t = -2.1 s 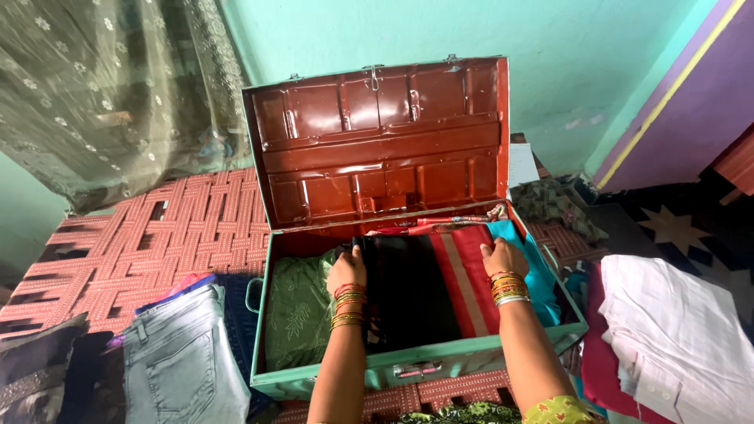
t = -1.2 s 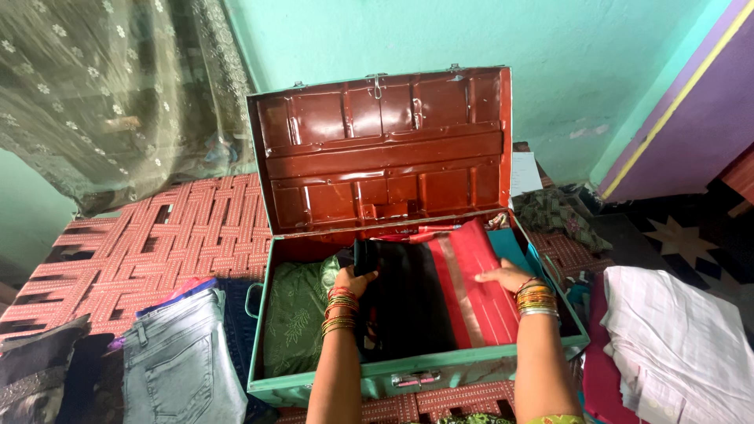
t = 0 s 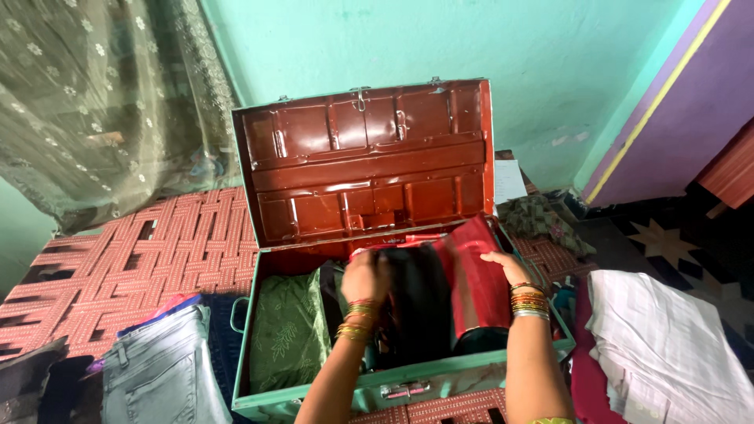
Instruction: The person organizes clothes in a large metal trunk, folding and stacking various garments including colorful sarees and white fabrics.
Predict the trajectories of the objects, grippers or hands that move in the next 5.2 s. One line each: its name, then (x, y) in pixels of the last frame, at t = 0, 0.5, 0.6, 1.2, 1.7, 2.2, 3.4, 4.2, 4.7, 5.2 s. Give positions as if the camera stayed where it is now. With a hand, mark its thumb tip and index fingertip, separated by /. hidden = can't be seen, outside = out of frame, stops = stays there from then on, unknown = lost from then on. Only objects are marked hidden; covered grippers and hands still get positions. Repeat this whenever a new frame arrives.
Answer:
black saree with red border: (438, 294) (435, 292) (432, 293) (408, 292) (404, 292) (406, 292) (400, 288) (410, 281) (358, 299) (258, 350)
left hand: (383, 262)/(372, 253) (414, 277)/(396, 252) (390, 276)/(370, 255) (368, 261)/(365, 259) (374, 270)/(372, 271) (382, 286)/(369, 286) (409, 275)/(377, 274) (382, 278)/(378, 255) (308, 281)/(304, 268) (224, 345)/(202, 318)
right hand: (485, 252)/(481, 252) (482, 253)/(479, 250) (481, 252)/(477, 251) (432, 272)/(421, 253) (432, 262)/(445, 276) (425, 281)/(443, 271) (429, 276)/(410, 280) (441, 266)/(426, 256) (382, 278)/(373, 259) (284, 311)/(276, 312)

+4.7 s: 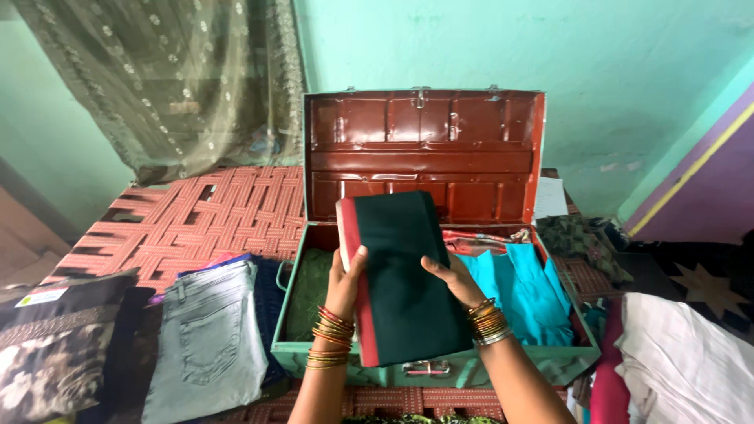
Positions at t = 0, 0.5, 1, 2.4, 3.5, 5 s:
black saree with red border: (403, 278) (299, 309) (197, 337) (182, 348) (198, 350) (203, 332)
turquoise garment: (516, 294) (516, 294) (516, 294) (516, 294) (516, 294) (477, 297)
left hand: (363, 253)/(359, 243) (284, 297)/(267, 272) (187, 335)/(149, 307) (237, 295)/(220, 276) (252, 287)/(238, 288) (419, 273)/(404, 272)
right hand: (428, 262)/(419, 246) (337, 278)/(327, 279) (241, 327)/(250, 282) (255, 343)/(245, 322) (271, 331)/(281, 298) (501, 247)/(503, 244)

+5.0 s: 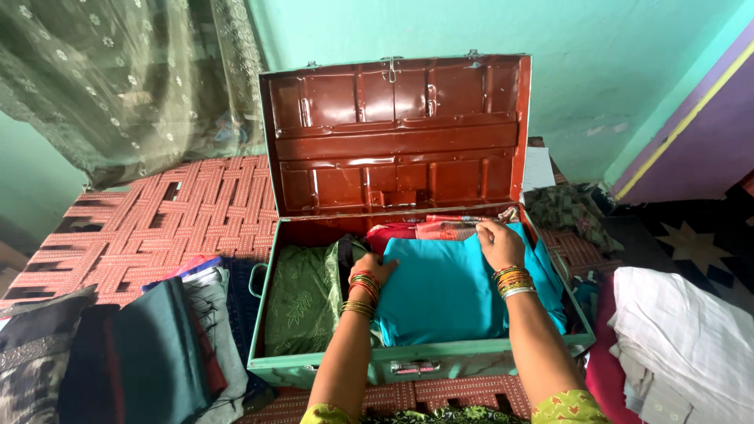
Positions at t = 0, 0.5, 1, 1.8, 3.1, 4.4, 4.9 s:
turquoise garment: (454, 289) (436, 266) (433, 270) (403, 279) (405, 278) (437, 274) (414, 234)
left hand: (394, 261)/(378, 261) (363, 237)/(357, 243) (363, 251)/(349, 245) (326, 268)/(318, 264) (326, 266)/(313, 262) (396, 215)/(410, 218) (353, 218)/(366, 205)
right hand: (478, 228)/(480, 224) (487, 230)/(488, 228) (475, 267)/(492, 237) (426, 273)/(423, 258) (472, 237)/(463, 229) (421, 251)/(414, 229) (419, 189)/(412, 188)

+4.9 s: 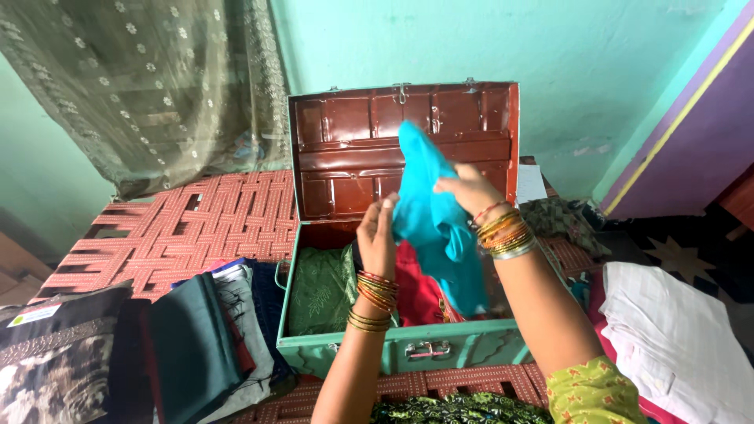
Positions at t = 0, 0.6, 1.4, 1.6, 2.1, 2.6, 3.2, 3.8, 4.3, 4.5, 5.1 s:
turquoise garment: (436, 218) (382, 223) (422, 275) (418, 275) (420, 280) (421, 278) (419, 281) (416, 281) (420, 273) (439, 262) (427, 262)
left hand: (387, 204)/(396, 196) (421, 227)/(404, 208) (446, 274)/(437, 254) (463, 290)/(459, 270) (455, 265)/(443, 259) (417, 236)/(411, 227) (460, 279)/(448, 258) (389, 258)/(390, 249) (456, 288)/(444, 258) (447, 286)/(438, 256) (414, 239)/(409, 244)
right hand: (439, 183)/(432, 184) (447, 178)/(435, 178) (489, 235)/(496, 245) (482, 255)/(503, 250) (498, 240)/(516, 251) (504, 234)/(517, 255) (480, 256)/(500, 261) (478, 250)/(494, 260) (475, 265)/(485, 257) (499, 248)/(509, 248) (474, 229)/(480, 222)

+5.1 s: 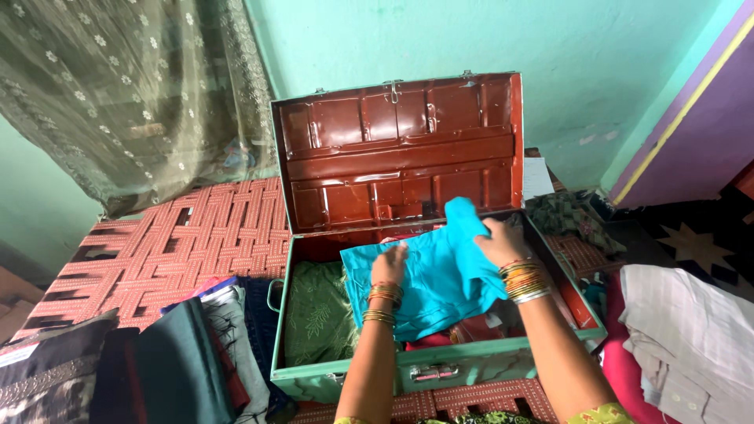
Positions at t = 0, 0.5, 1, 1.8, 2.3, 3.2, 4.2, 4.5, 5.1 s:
turquoise garment: (426, 273) (399, 282) (395, 288) (392, 290) (388, 281) (370, 281) (512, 307) (615, 293) (709, 350)
left hand: (412, 249)/(407, 253) (341, 244)/(362, 255) (360, 271)/(344, 247) (346, 272)/(333, 252) (393, 268)/(384, 252) (347, 294)/(372, 264) (462, 285)/(499, 280) (534, 249)/(578, 250) (662, 347)/(649, 301)
right hand: (476, 237)/(482, 229) (383, 278)/(388, 269) (427, 244)/(437, 250) (406, 277)/(433, 266) (402, 264)/(412, 260) (377, 298)/(399, 250) (561, 320)/(554, 302) (660, 311)/(670, 292) outside

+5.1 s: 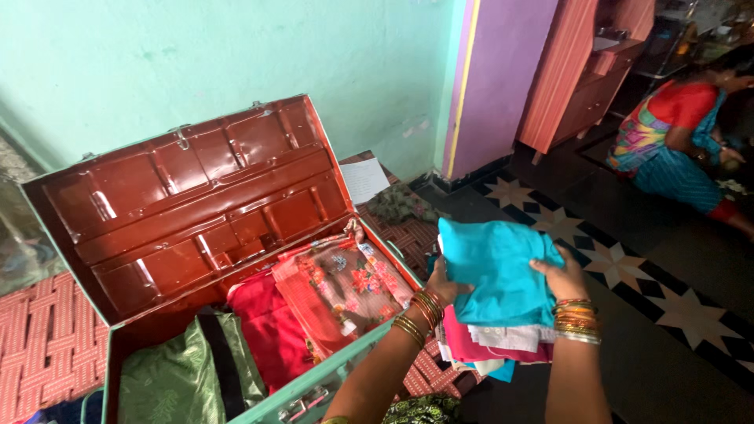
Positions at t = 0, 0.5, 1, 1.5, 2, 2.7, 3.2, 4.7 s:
left hand: (474, 284)/(459, 250) (479, 286)/(449, 246) (499, 254)/(490, 231) (487, 259)/(471, 238) (485, 266)/(455, 242) (439, 329)/(438, 304) (377, 329)/(378, 312) (298, 292)/(294, 294)
right hand: (533, 261)/(541, 244) (535, 260)/(567, 241) (482, 254)/(485, 231) (487, 243)/(504, 232) (488, 244)/(526, 235) (494, 247)/(523, 261) (418, 223)/(431, 203) (366, 248)/(369, 252)

